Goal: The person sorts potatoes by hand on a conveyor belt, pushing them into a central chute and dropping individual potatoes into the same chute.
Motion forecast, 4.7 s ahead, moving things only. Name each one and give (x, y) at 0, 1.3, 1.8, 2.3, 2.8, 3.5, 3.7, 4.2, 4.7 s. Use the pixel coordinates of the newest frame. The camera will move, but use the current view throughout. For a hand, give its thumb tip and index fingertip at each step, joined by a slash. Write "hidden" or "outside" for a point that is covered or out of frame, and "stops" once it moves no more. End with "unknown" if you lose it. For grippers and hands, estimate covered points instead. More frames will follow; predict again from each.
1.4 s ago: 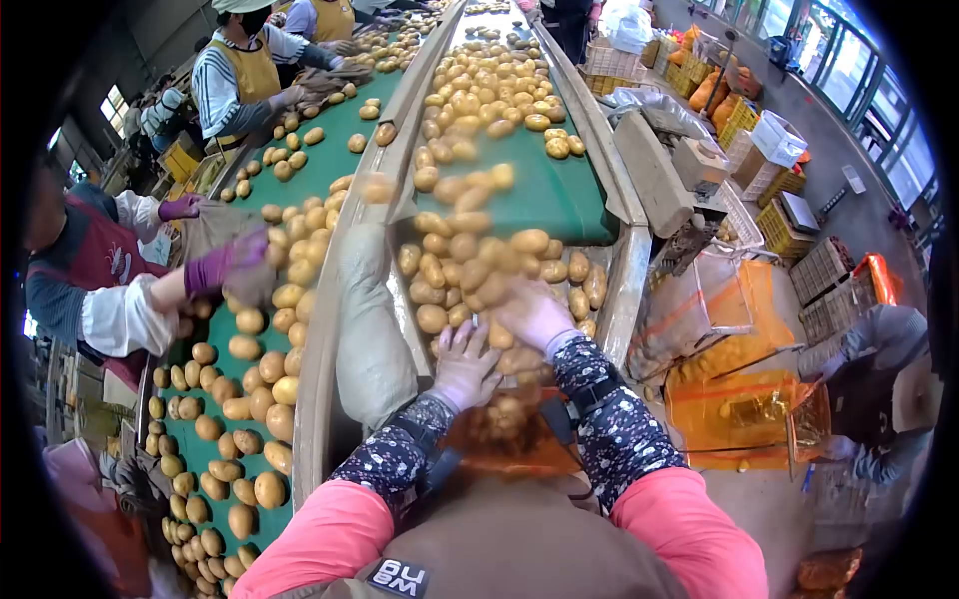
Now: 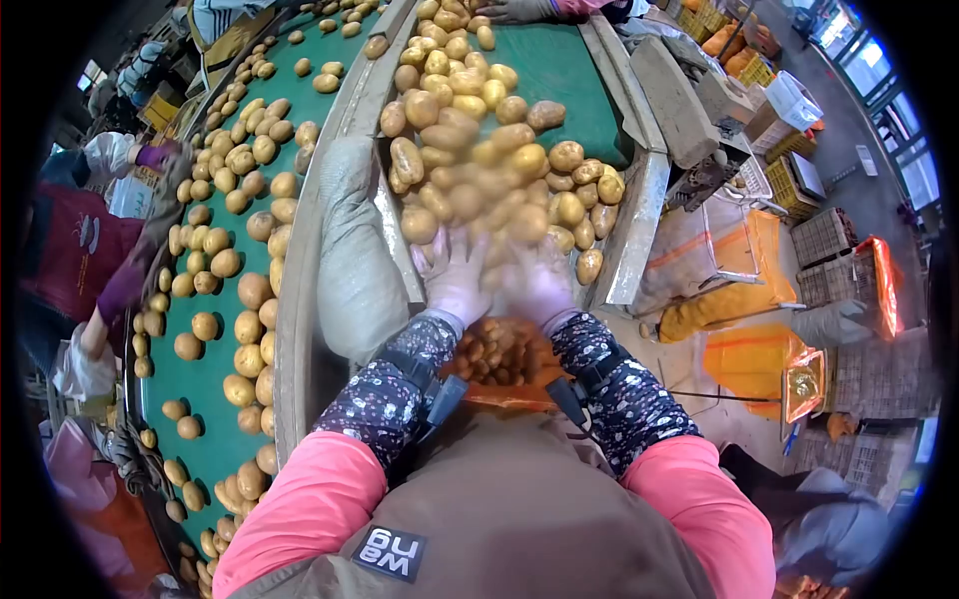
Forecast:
brownish oval potato: hidden hidden hidden hidden hidden (566, 267) (715, 248) hidden hidden
left hand: (488, 289)/(483, 236) (509, 308)/(497, 286) (491, 324)/(489, 306) (482, 335)/(494, 316) (482, 344)/(477, 341) (509, 322)/(526, 287) (511, 323)/(530, 291) (513, 326)/(532, 293) (503, 299)/(497, 256)
right hand: (511, 272)/(514, 247) (412, 221)/(402, 196) (423, 245)/(418, 234) (429, 258)/(413, 236) (454, 271)/(453, 267) (556, 262)/(565, 223) (708, 257)/(732, 225) (733, 240)/(746, 214) (523, 280)/(524, 233)

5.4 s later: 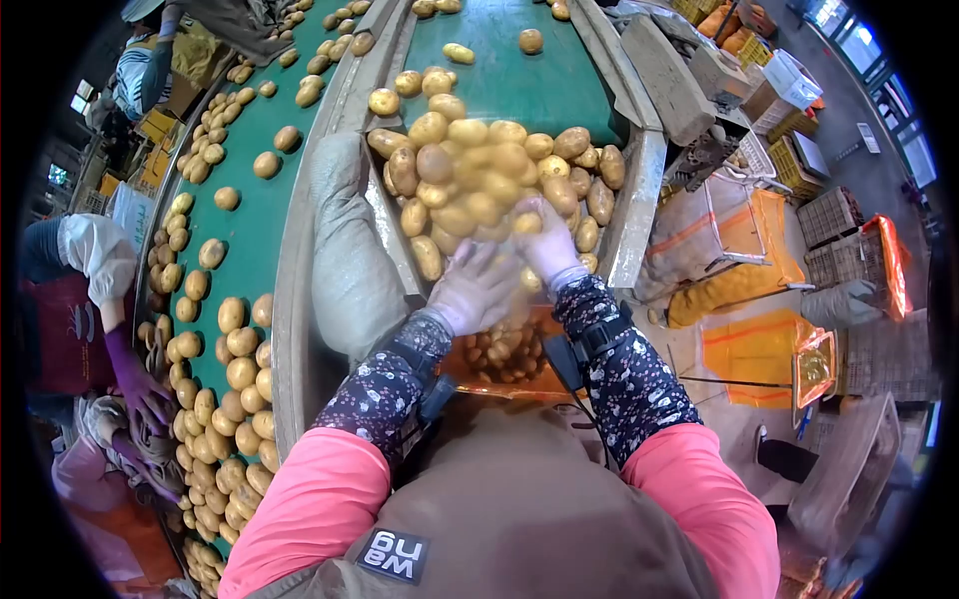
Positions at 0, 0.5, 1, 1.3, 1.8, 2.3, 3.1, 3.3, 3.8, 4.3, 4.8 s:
small round potato: (527, 225) (532, 219) (511, 319) hidden hidden hidden hidden hidden hidden hidden hidden
left hand: (503, 308)/(516, 277) (514, 285)/(520, 250) (515, 291)/(537, 263) (513, 297)/(539, 268) (512, 298)/(530, 269) (491, 250)/(468, 211) (490, 247)/(467, 210) (494, 256)/(475, 211) (477, 240)/(451, 196) (481, 248)/(472, 206) (499, 293)/(522, 268)
right hand: (513, 236)/(516, 210) (519, 235)/(521, 201) (506, 333)/(494, 327) (443, 395)/(444, 392) (507, 252)/(502, 230) (511, 244)/(509, 210) (511, 240)/(511, 215) (517, 224)/(513, 200) (499, 240)/(496, 217) (534, 218)/(528, 204) (548, 210)/(521, 202)

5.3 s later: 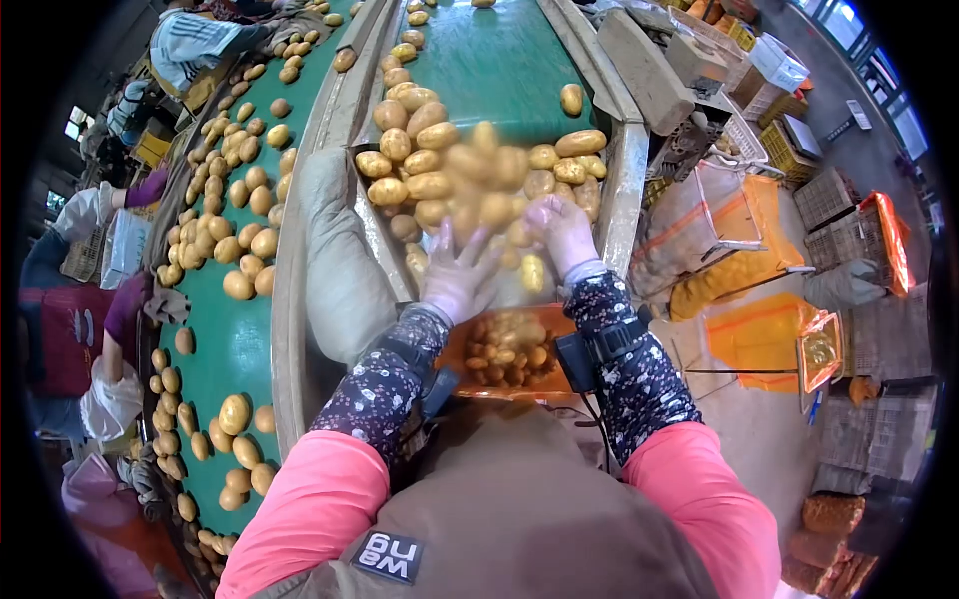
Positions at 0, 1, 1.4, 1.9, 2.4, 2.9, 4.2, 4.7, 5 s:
left hand: (491, 292)/(498, 251) (497, 290)/(492, 249) (491, 271)/(480, 230) (490, 283)/(481, 263) (485, 261)/(465, 221) (495, 300)/(504, 272) (491, 283)/(486, 264) (487, 264)/(467, 228) (489, 276)/(479, 236)
right hand: (532, 208)/(526, 203) (515, 206)/(524, 155) (493, 239)/(501, 206) (439, 221)/(424, 189) (535, 187)/(541, 163) (531, 200)/(544, 158) (447, 231)/(442, 213) (500, 208)/(497, 194) (503, 201)/(502, 178)

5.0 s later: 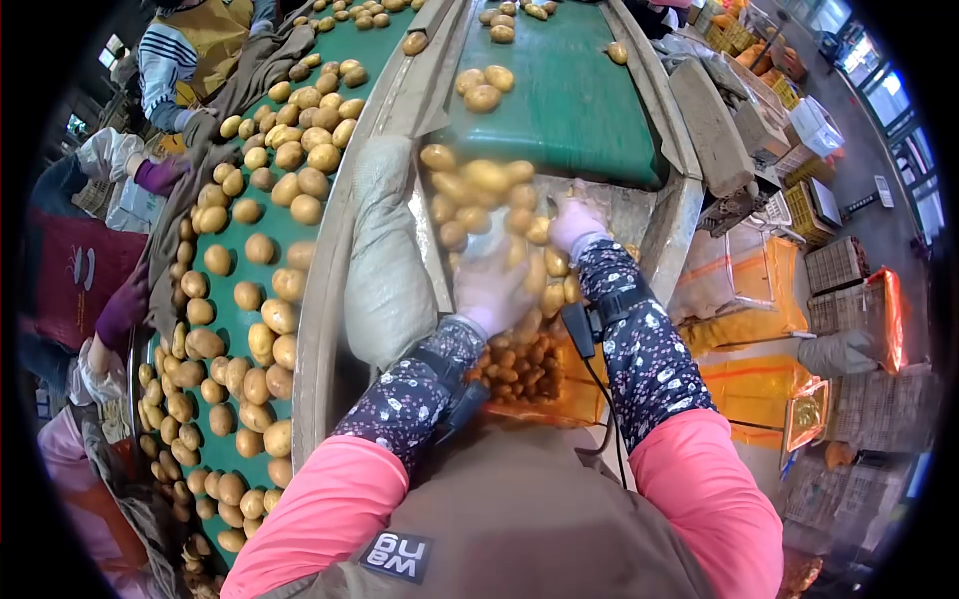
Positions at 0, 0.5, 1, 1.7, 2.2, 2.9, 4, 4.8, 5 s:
left hand: (530, 299)/(527, 257) (528, 299)/(521, 284) (528, 290)/(523, 278) (521, 287)/(515, 255) (525, 285)/(515, 237) (530, 300)/(523, 247) (516, 319)/(508, 301) (526, 297)/(520, 253) (525, 307)/(526, 265)
right hand: (554, 226)/(555, 202) (454, 222)/(437, 201) (483, 223)/(482, 206) (525, 283)/(524, 261) (552, 266)/(559, 223) (541, 264)/(547, 227) (454, 251)/(441, 213) (543, 291)/(565, 254) (546, 290)/(565, 251)

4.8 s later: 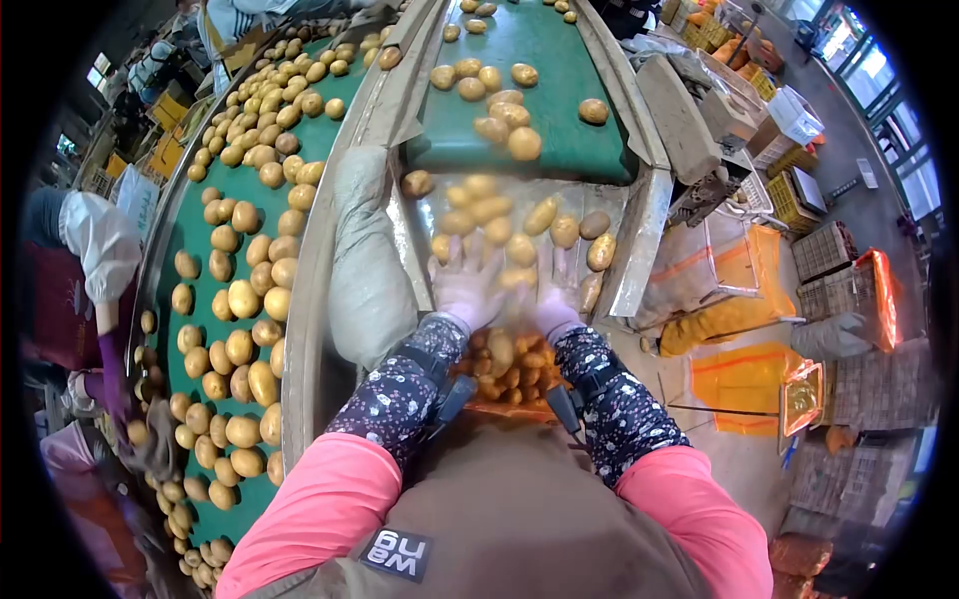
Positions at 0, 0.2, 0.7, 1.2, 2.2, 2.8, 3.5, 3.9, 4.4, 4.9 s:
long blemished yellow potato: hidden hidden hidden hidden hidden (534, 276) (811, 300) (750, 281) (772, 308) hidden
left hand: (504, 293)/(496, 252) (504, 304)/(503, 264) (499, 335)/(505, 319) (509, 338)/(534, 314) (508, 332)/(524, 299) (511, 342)/(540, 319) (512, 340)/(537, 315) stops
right hand: (521, 287)/(541, 250) (524, 286)/(541, 248) (481, 242)/(456, 212) (513, 210)/(506, 199) (481, 250)/(474, 232) (513, 245)/(501, 202) (835, 258)/(845, 254) (787, 239)/(764, 209) (783, 301)/(774, 294) (563, 254)/(568, 219)

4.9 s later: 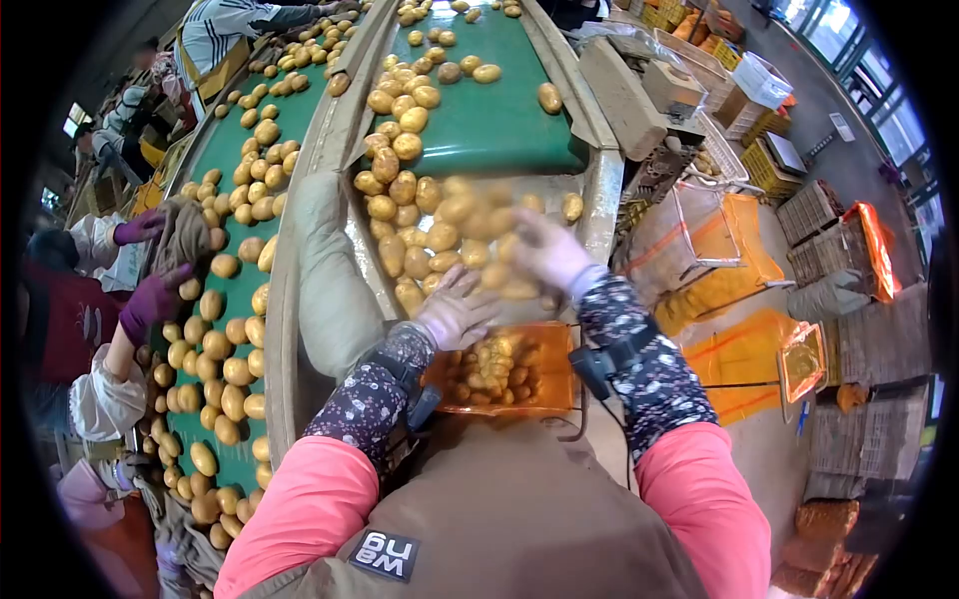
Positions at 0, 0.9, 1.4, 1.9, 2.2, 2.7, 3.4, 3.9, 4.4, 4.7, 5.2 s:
long yellow potato: hidden hidden (481, 220) (318, 235) (245, 245) hidden hidden hidden hidden hidden hidden
left hand: (480, 333)/(499, 309) (473, 311)/(475, 279) (476, 332)/(498, 307) (473, 330)/(484, 300) (476, 329)/(494, 298) (473, 335)/(494, 303) (475, 336)/(502, 306) (479, 334)/(493, 308) (474, 305)/(467, 263) (473, 312)/(474, 270) (479, 333)/(491, 294)
right hand: (514, 248)/(517, 213) (485, 260)/(487, 225) (472, 230)/(476, 198) (416, 236)/(408, 208) (470, 241)/(476, 226) (481, 236)/(479, 225) (426, 414)/(421, 401) (481, 268)/(477, 247) (508, 223)/(511, 198) (473, 228)/(477, 211) (466, 221)/(483, 203)

